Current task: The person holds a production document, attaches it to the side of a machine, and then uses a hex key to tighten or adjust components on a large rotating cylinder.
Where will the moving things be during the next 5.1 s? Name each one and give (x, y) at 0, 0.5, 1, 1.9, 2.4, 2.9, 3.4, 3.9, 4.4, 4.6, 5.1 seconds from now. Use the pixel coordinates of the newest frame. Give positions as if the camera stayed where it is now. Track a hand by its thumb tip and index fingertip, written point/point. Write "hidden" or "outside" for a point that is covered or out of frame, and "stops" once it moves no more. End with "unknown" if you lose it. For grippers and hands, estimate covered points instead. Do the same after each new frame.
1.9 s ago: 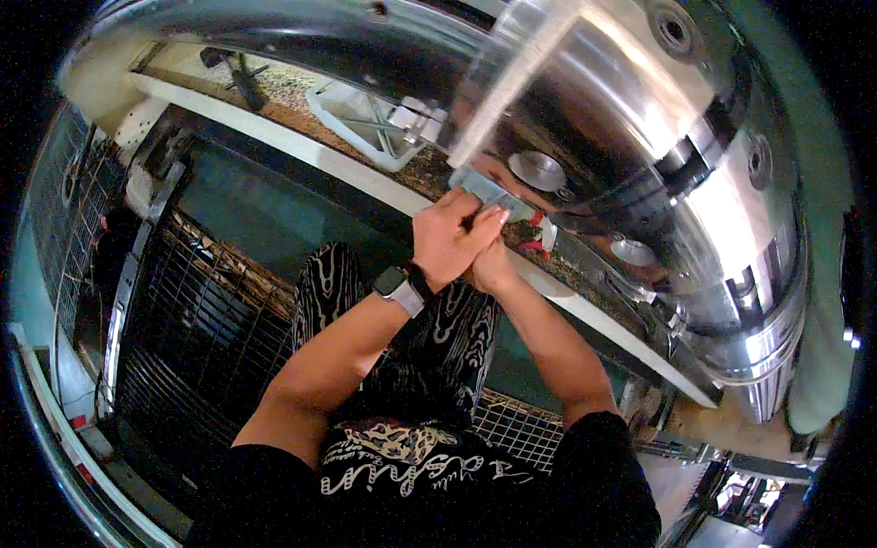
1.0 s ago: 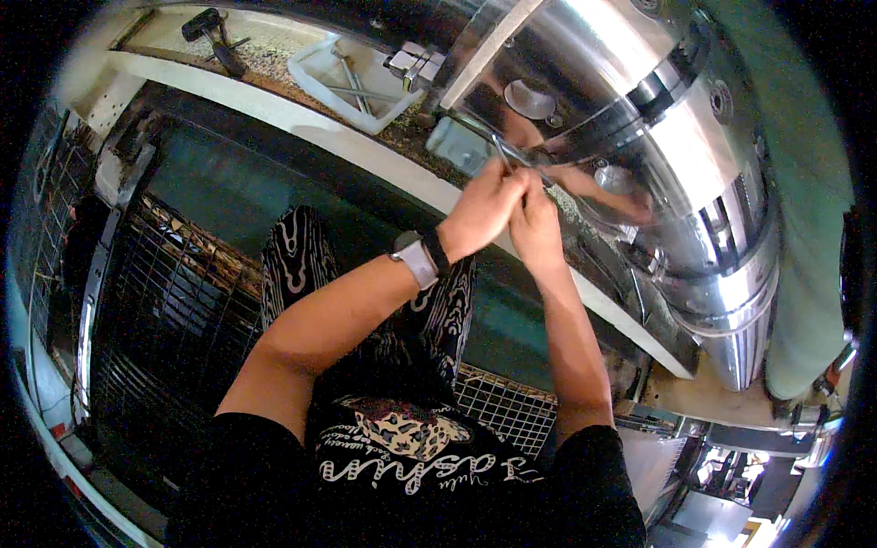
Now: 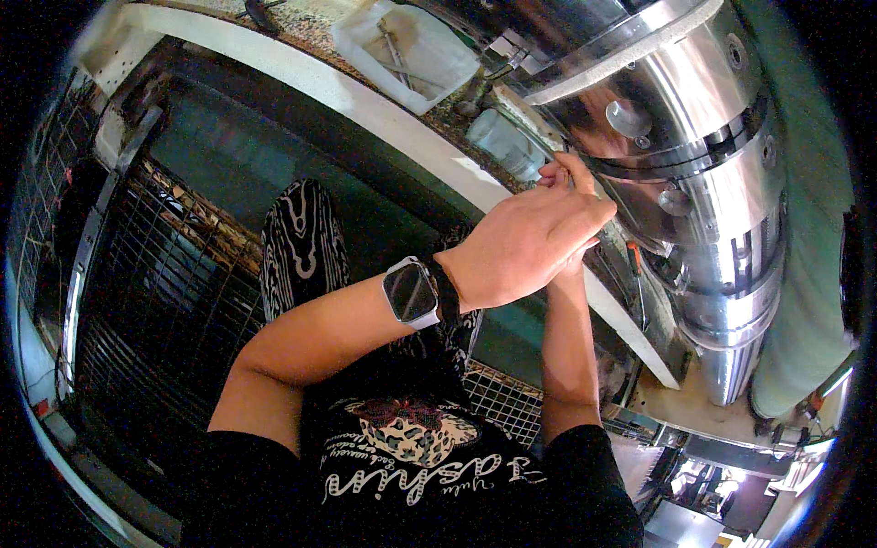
silver L-shaped hex key: (559, 164) hidden hidden (513, 194) (510, 165) (542, 200) (528, 215) (497, 164) (494, 141) (533, 176) (577, 207)
left hand: (586, 244)/(605, 214) (605, 220)/(606, 210) (627, 240)/(620, 225) (459, 156)/(456, 146) (402, 193)/(404, 180) (403, 215)/(404, 205) (420, 234)/(418, 225) (388, 282)/(384, 277) (390, 293)/(386, 288) (392, 292)/(388, 288) (409, 280)/(404, 279)
right hand: (547, 180)/(555, 156) (569, 166)/(573, 143) (569, 187)/(581, 164) (527, 188)/(514, 190) (542, 161)/(524, 160) (547, 191)/(527, 200) (525, 213)/(516, 208) (514, 162)/(502, 159) (531, 141)/(514, 135) (544, 171)/(523, 174) (565, 209)/(563, 207)

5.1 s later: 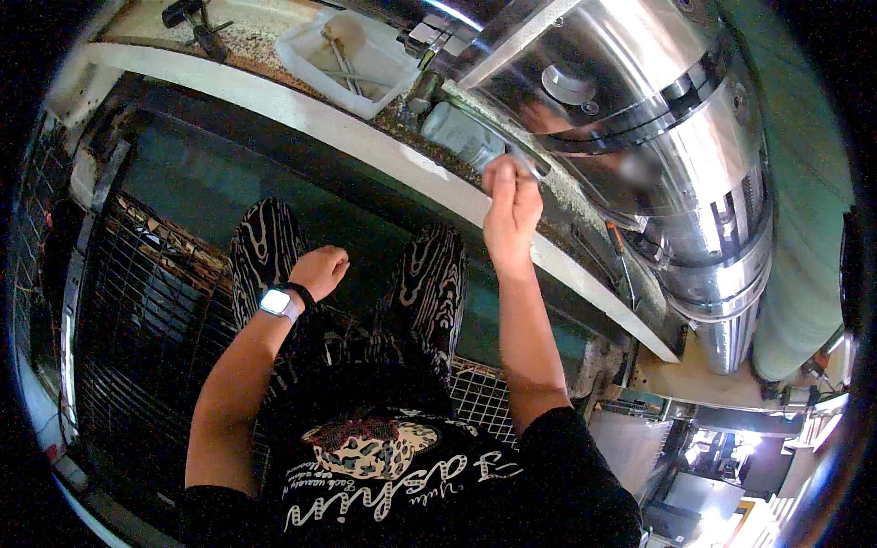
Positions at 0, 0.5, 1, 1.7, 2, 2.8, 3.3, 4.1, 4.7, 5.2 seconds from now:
silver L-shaped hex key: (507, 159) (507, 164) (469, 160) (481, 160) (497, 172) (525, 213) (522, 200) (544, 192) (491, 185) (480, 153)
left hand: (346, 263)/(342, 261) (387, 219)/(389, 209) (481, 204)/(531, 162) (482, 151)/(498, 135) (497, 169)/(499, 154) (519, 214)/(543, 203) (504, 223)/(559, 192) (549, 202)/(566, 183) (491, 179)/(491, 163) (409, 158)/(415, 131)
right hand: (492, 162)/(491, 161) (487, 151)/(488, 138) (471, 133)/(473, 116) (460, 134)/(475, 99) (461, 143)/(475, 112) (490, 179)/(502, 154) (492, 171)/(501, 149) (489, 156)/(509, 134) (498, 187)/(494, 183) (504, 150)/(485, 146)

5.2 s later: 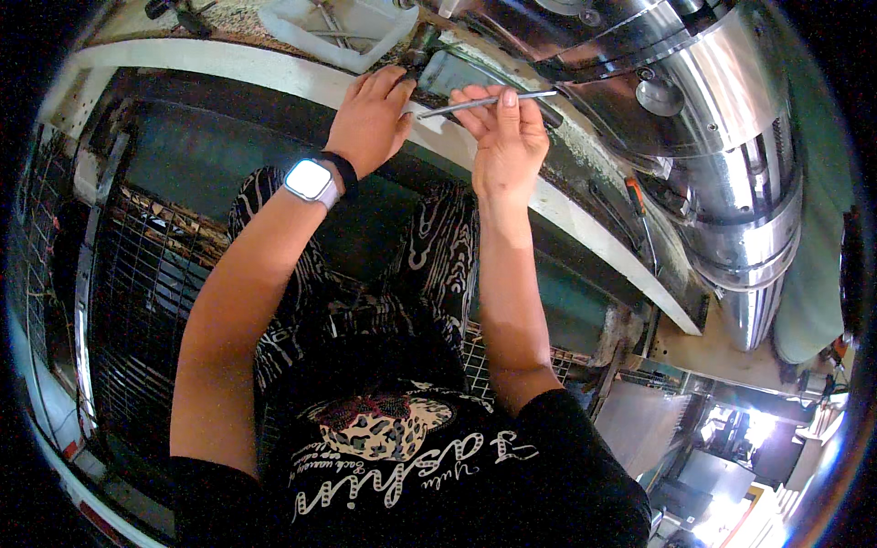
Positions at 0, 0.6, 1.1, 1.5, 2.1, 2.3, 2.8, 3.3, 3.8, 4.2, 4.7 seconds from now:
silver L-shaped hex key: (486, 101) (507, 77) (546, 77) (553, 70) (548, 75) (550, 79) (540, 79) (523, 76) (549, 148) (603, 131) (572, 225)
left hand: (407, 115)/(412, 84) (415, 116)/(418, 87) (424, 102)/(422, 86) (427, 86)/(423, 75) (545, 36)/(516, 68) (547, 33)/(524, 66) (515, 34)/(505, 58) (485, 31)/(484, 47) (527, 163)/(523, 180) (588, 127)/(592, 109) (579, 217)/(604, 203)
right hand: (515, 96)/(492, 94) (544, 82)/(524, 73) (603, 97)/(534, 86) (615, 94)/(542, 86) (588, 89)/(521, 40) (588, 91)/(522, 74) (589, 89)/(520, 79) (573, 82)/(506, 69) (550, 170)/(521, 189) (643, 172)/(624, 169) (590, 192)/(568, 186)

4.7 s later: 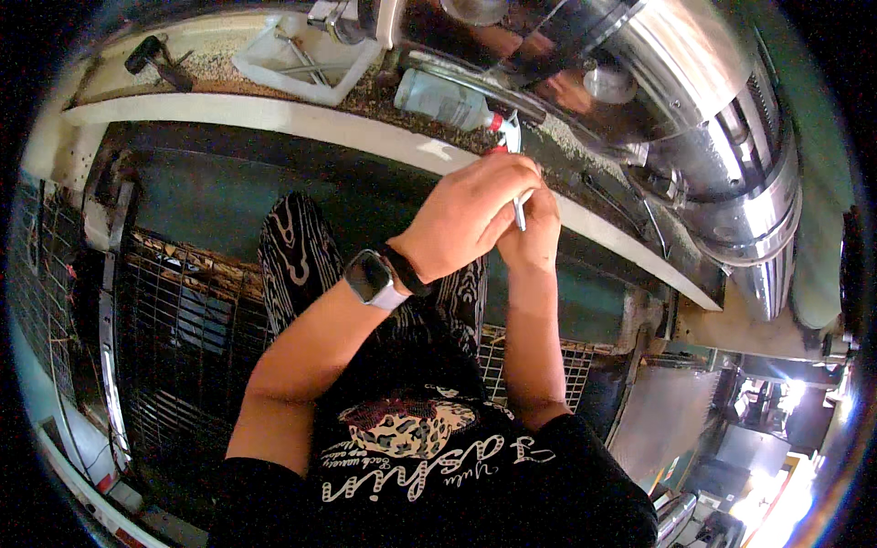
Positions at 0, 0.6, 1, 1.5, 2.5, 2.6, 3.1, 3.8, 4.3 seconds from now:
silver L-shaped hex key: (517, 203) (512, 144) (518, 142) (538, 170) (535, 163) (525, 149) (532, 153) (537, 133) (529, 109)
left hand: (513, 193)/(532, 175) (513, 201)/(532, 176) (524, 203)/(541, 177) (515, 175)/(536, 153) (512, 143)/(537, 127) (510, 141)/(532, 126) (519, 133)/(538, 117) (413, 153)/(420, 119) (410, 131)/(410, 113)
right hand: (538, 170)/(516, 169) (529, 196)/(525, 204) (547, 193)/(545, 200) (543, 173)/(562, 176) (548, 186)/(566, 157) (534, 180)/(542, 139) (508, 159)/(542, 140) (516, 120)/(538, 112) (516, 102)/(521, 89)

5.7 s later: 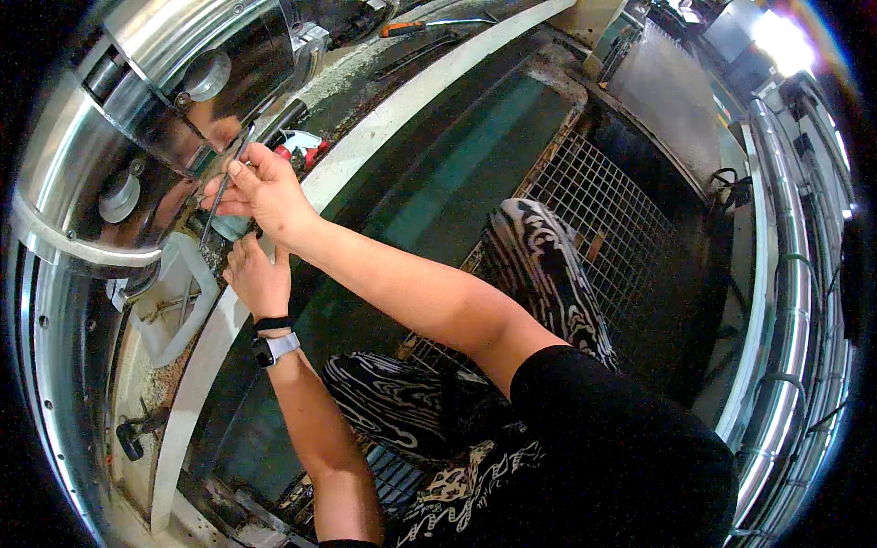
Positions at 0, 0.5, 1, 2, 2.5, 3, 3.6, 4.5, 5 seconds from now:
silver L-shaped hex key: (225, 184) (212, 175) (213, 172) (203, 175) (275, 159) (178, 108) (175, 69) (210, 70) (236, 72)
left hand: (277, 242)/(254, 236) (266, 233)/(250, 228) (265, 226)/(239, 218) (232, 223)/(204, 216) (240, 239)/(229, 250) (160, 197)/(149, 209) (135, 188)/(121, 186) (214, 106)/(196, 74) (225, 75)/(209, 63)
right hand: (231, 159)/(222, 165) (234, 134)/(217, 154) (236, 137)/(200, 186) (225, 136)/(209, 199) (256, 156)/(272, 189) (170, 121)/(187, 127) (175, 95)/(182, 105) (167, 119)/(155, 92) (184, 114)/(177, 82)

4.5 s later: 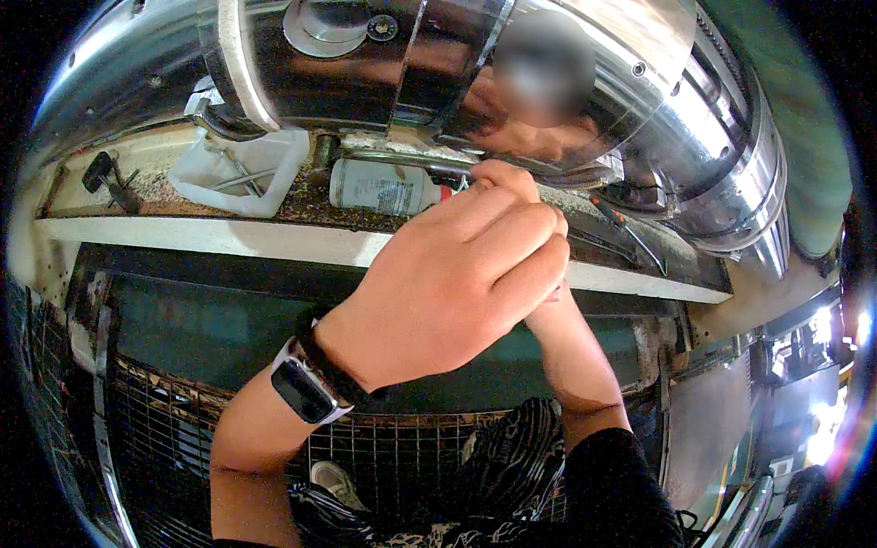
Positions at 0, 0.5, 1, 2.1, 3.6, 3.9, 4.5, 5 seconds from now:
silver L-shaped hex key: (548, 230) (575, 278) (539, 221) (531, 272) (292, 234) (299, 243) (264, 291) (295, 307)
left hand: (533, 294)/(551, 249) (576, 293)/(577, 265) (595, 312)/(606, 286) (542, 280)/(520, 266) (264, 352)/(245, 353) (266, 360)/(249, 362) (281, 385)/(261, 389) (285, 390)/(265, 392)
right hand: (468, 220)/(477, 174) (485, 230)/(502, 187) (519, 278)/(521, 251) (451, 254)/(459, 231) (287, 223)/(286, 242) (294, 235)/(295, 254) (267, 280)/(248, 334) (297, 295)/(301, 351)

